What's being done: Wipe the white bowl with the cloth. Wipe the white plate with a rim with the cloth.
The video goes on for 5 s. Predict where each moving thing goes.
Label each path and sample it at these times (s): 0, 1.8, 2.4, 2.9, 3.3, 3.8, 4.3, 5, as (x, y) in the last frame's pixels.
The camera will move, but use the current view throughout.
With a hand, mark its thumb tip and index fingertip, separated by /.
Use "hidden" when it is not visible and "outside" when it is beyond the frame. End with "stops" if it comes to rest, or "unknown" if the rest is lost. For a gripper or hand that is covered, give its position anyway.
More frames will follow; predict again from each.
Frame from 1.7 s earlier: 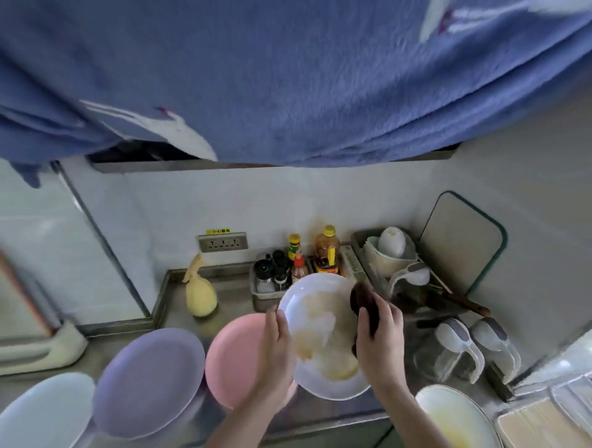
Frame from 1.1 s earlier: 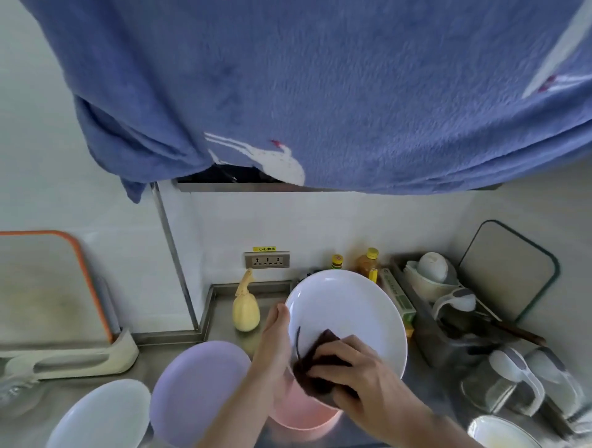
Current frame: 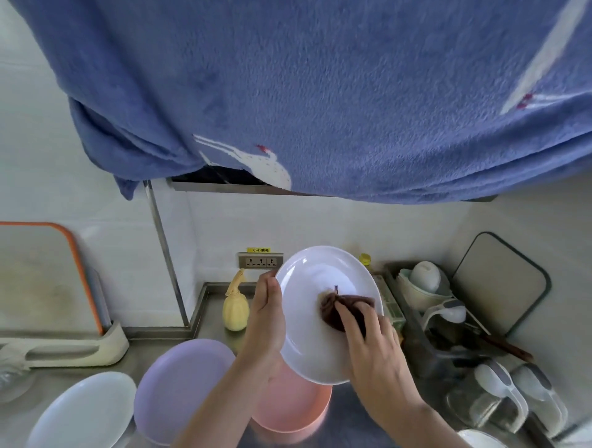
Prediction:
white bowl: (328, 315) (395, 405) (382, 400) (376, 396) (381, 409) stops
white plate with a lined rim: (481, 441) (481, 441) (481, 441) (481, 441) (481, 441) outside (468, 434) (408, 379)
dark brown cloth: (344, 309) (472, 429) outside outside outside outside (511, 414) (377, 368)
left hand: (273, 271)/(293, 272) (350, 370)/(357, 382) (363, 399)/(352, 382) (362, 395)/(344, 387) (409, 422)/(395, 395) outside (405, 401)/(408, 403) (347, 336)/(376, 350)
right hand: (358, 351)/(344, 306) (493, 437)/(470, 424) outside/(445, 447) outside/(497, 447) outside outside (502, 429)/(506, 393) (372, 393)/(355, 366)

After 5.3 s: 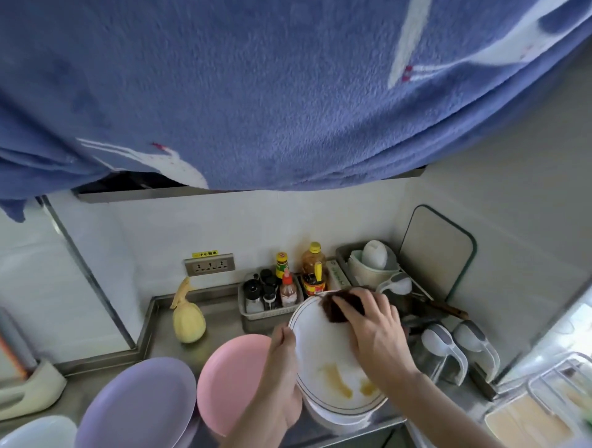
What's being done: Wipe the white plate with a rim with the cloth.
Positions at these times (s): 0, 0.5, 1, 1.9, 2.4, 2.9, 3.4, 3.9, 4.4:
white plate with a lined rim: (339, 354) (350, 358) (356, 365) (350, 359) (432, 395) (437, 414) (424, 412) (434, 416) (448, 421)
dark brown cloth: (342, 306) (331, 370) (366, 312) (401, 370) (406, 379) (471, 422) outside outside outside
left hand: (293, 328)/(301, 339) (306, 325)/(323, 344) (307, 331)/(319, 329) (306, 325)/(307, 317) (382, 360)/(393, 368) (390, 378)/(392, 380) (385, 394)/(379, 389) (395, 400)/(377, 395) (416, 427)/(390, 411)
right hand: (355, 328)/(338, 298) (326, 393)/(314, 395) (382, 330)/(363, 308) (421, 376)/(399, 378) (402, 414)/(398, 376) (482, 431)/(468, 423) (472, 446)/(457, 442) (494, 441)/(480, 429) (483, 446)/(467, 425)

